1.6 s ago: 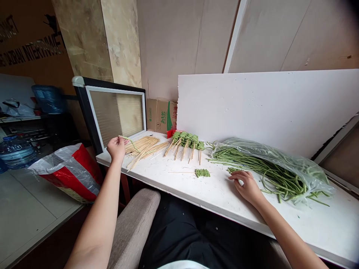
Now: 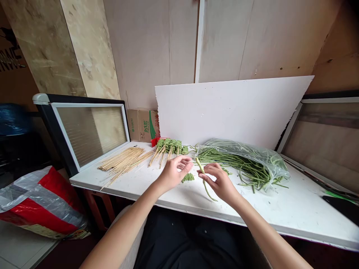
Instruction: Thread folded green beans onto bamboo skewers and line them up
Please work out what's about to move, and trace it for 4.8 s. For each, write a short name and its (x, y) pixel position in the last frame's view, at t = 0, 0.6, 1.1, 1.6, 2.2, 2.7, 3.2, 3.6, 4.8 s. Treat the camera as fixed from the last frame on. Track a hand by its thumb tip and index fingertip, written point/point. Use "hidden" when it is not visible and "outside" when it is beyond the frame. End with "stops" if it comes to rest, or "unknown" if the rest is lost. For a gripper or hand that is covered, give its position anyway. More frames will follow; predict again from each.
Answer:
long green bean: (204, 179) (208, 174) (208, 173) (211, 171) (209, 172) (210, 169) (201, 173) (200, 175) (210, 167)
left hand: (192, 165)/(192, 160) (128, 172)/(126, 170) (124, 171)/(124, 172) (122, 174)/(122, 172) (120, 171)/(121, 172) (120, 171)/(121, 172) (196, 186)/(195, 181) (197, 190)/(195, 190) unknown
right hand: (200, 176)/(197, 176) (210, 165)/(205, 167) (211, 165)/(205, 166) (213, 166)/(211, 169) (213, 167)/(213, 171) (212, 165)/(210, 167) (205, 168)/(201, 168) (203, 170)/(199, 170) (212, 163)/(211, 162)

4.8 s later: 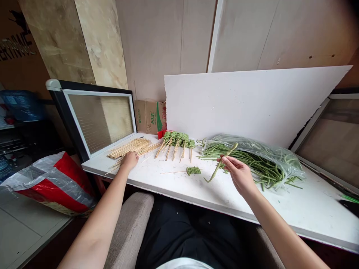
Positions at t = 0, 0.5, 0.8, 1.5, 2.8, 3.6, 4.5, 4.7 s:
long green bean: (220, 162) (221, 162) (223, 162) (227, 157) (227, 174) hidden (241, 183) (241, 183)
right hand: (223, 158)/(220, 157) (224, 158)/(222, 156) (225, 157)/(223, 156) (227, 160)/(227, 159) (219, 168)/(217, 167) (215, 172)/(214, 165) (203, 180)/(200, 180) (205, 179)/(203, 180)

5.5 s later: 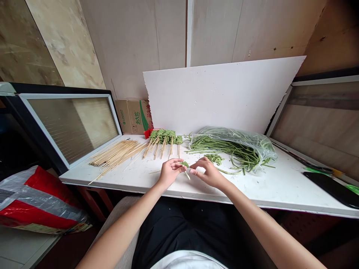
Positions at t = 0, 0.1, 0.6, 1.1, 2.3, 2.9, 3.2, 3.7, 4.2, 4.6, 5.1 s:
short green bean piece: (185, 171) (185, 170) (181, 164) (182, 163) hidden (183, 169) (184, 168) (185, 169) (185, 171) (184, 167) (180, 167)
short green bean piece: (188, 177) (189, 175) (188, 166) (189, 165) hidden (189, 170) (191, 169) (191, 169) (193, 170) (201, 173) (201, 173)
left hand: (188, 167)/(184, 161) (187, 166)/(182, 160) (188, 166)/(185, 162) (187, 163)/(188, 169) (186, 169)/(189, 171) (186, 168)/(187, 171) (187, 170)/(188, 169) (186, 170)/(188, 171) (187, 172)/(189, 173) (184, 168)/(185, 168) (184, 166)/(183, 167)
right hand: (191, 172)/(190, 170) (187, 176)/(187, 172) (189, 168)/(187, 166) (190, 166)/(189, 168) (187, 168)/(187, 171) (188, 168)/(189, 173) (189, 167)/(190, 172) (190, 168)/(191, 170) (191, 171)/(191, 172) (211, 152)/(211, 152) (219, 152)/(219, 152)

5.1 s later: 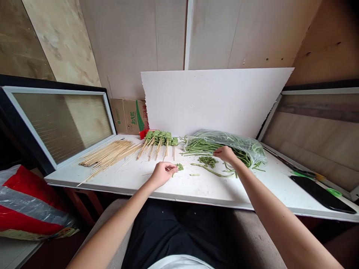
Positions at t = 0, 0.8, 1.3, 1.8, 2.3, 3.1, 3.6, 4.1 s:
short green bean piece: (176, 169) (187, 166) (192, 164) (198, 158) (198, 161) stops
left hand: (179, 168)/(178, 169) (188, 165)/(187, 166) (162, 170)/(163, 167) (158, 168)/(159, 171) (162, 166)/(164, 168) stops
right hand: (213, 155)/(214, 154) (188, 169)/(186, 170) (195, 163)/(193, 166) (199, 159)/(197, 161) (200, 160)/(197, 162) (198, 162)/(195, 163) stops

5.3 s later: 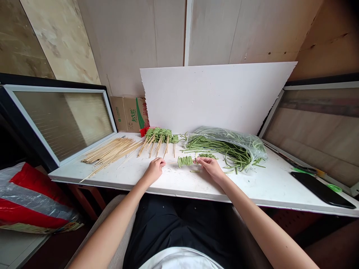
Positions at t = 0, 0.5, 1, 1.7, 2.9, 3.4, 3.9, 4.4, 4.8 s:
short green bean piece: (195, 171) (195, 171) (195, 171) (195, 171) (195, 169) (198, 158) stops
right hand: (197, 159)/(194, 161) (196, 159)/(194, 163) (197, 159)/(195, 164) (197, 160)/(197, 166) (195, 168)/(195, 169) (200, 157)/(198, 162) stops

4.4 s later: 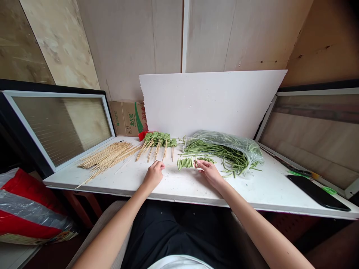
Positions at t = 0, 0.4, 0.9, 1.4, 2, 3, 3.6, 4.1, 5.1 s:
bamboo skewer with green bean pieces: (182, 163) (182, 163) (182, 163) (182, 164) (183, 164) (188, 162) (190, 155) (165, 141) (168, 140)
left hand: (159, 168)/(164, 169) (159, 169)/(164, 169) (159, 169)/(164, 169) (157, 171)/(164, 170) (157, 171)/(165, 170) (162, 169)/(164, 172) (169, 174)/(166, 176) (169, 156)/(169, 159) (173, 150)/(172, 149)
right hand: (198, 161)/(195, 166) (197, 161)/(196, 167) (197, 161)/(196, 166) (198, 162)/(195, 164) (196, 163)/(195, 166) (199, 159)/(199, 162) (212, 153)/(207, 156) (211, 157)/(207, 160) (212, 157)/(207, 155)

